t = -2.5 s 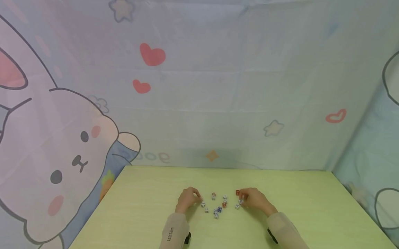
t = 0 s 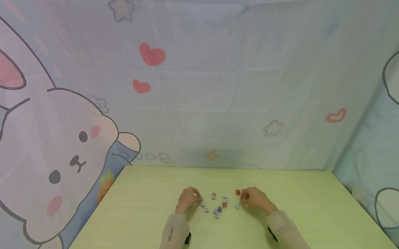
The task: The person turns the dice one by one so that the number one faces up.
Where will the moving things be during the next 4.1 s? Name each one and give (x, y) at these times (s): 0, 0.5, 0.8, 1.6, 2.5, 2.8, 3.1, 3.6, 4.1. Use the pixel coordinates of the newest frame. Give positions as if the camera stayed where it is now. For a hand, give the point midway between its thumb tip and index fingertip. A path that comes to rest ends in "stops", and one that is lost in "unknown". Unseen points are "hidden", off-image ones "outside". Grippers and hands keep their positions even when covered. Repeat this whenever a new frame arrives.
small white die: (242, 201) (240, 200) (239, 200) (240, 200) (234, 190) stops
right hand: (237, 195) (235, 195) (235, 197) (235, 196) (229, 186) (226, 186) (228, 187) (229, 188) (233, 197)

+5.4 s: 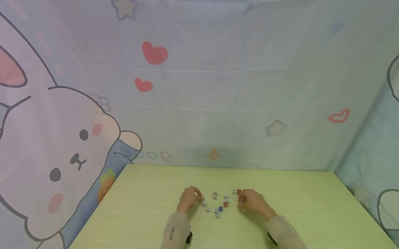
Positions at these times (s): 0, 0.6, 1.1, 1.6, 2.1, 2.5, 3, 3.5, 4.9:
small white die: (239, 205) (240, 205) (240, 203) (240, 204) (239, 205) (239, 205) (241, 205) (252, 200) (252, 192)
right hand: (235, 199) (235, 198) (235, 199) (235, 199) (235, 199) (235, 200) (237, 201) (247, 196) (250, 187)

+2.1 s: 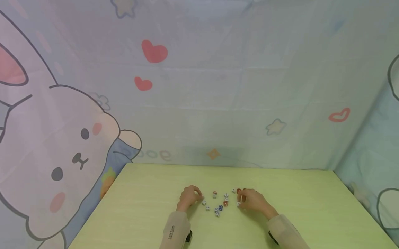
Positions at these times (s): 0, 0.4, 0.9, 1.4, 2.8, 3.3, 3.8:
small white die: (239, 204) (239, 204) (241, 204) (251, 199) (252, 191) stops
right hand: (235, 198) (235, 199) (237, 200) (247, 195) (250, 186) (231, 188) (223, 191)

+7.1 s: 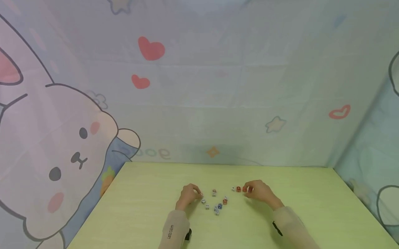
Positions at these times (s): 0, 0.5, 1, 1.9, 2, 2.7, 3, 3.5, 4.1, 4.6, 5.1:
small white die: (226, 198) (227, 198) (226, 198) (227, 198) (228, 198) (241, 194) (254, 195) (258, 195) stops
right hand: (240, 188) (225, 193) (223, 193) (224, 193) (224, 193) (237, 192) (248, 191) (252, 192) (255, 192) stops

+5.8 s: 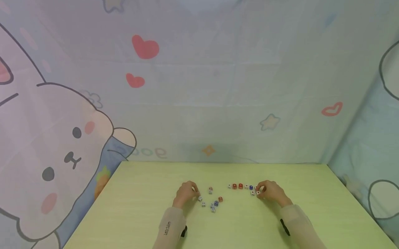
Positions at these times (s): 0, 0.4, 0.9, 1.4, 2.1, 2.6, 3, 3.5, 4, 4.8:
small white die: (199, 195) (198, 195) (197, 193) (198, 191) (233, 186) (246, 191) stops
left hand: (198, 189) (197, 188) (196, 188) (199, 187) (231, 184) (242, 186) (242, 186) (238, 183) (212, 181) (208, 187)

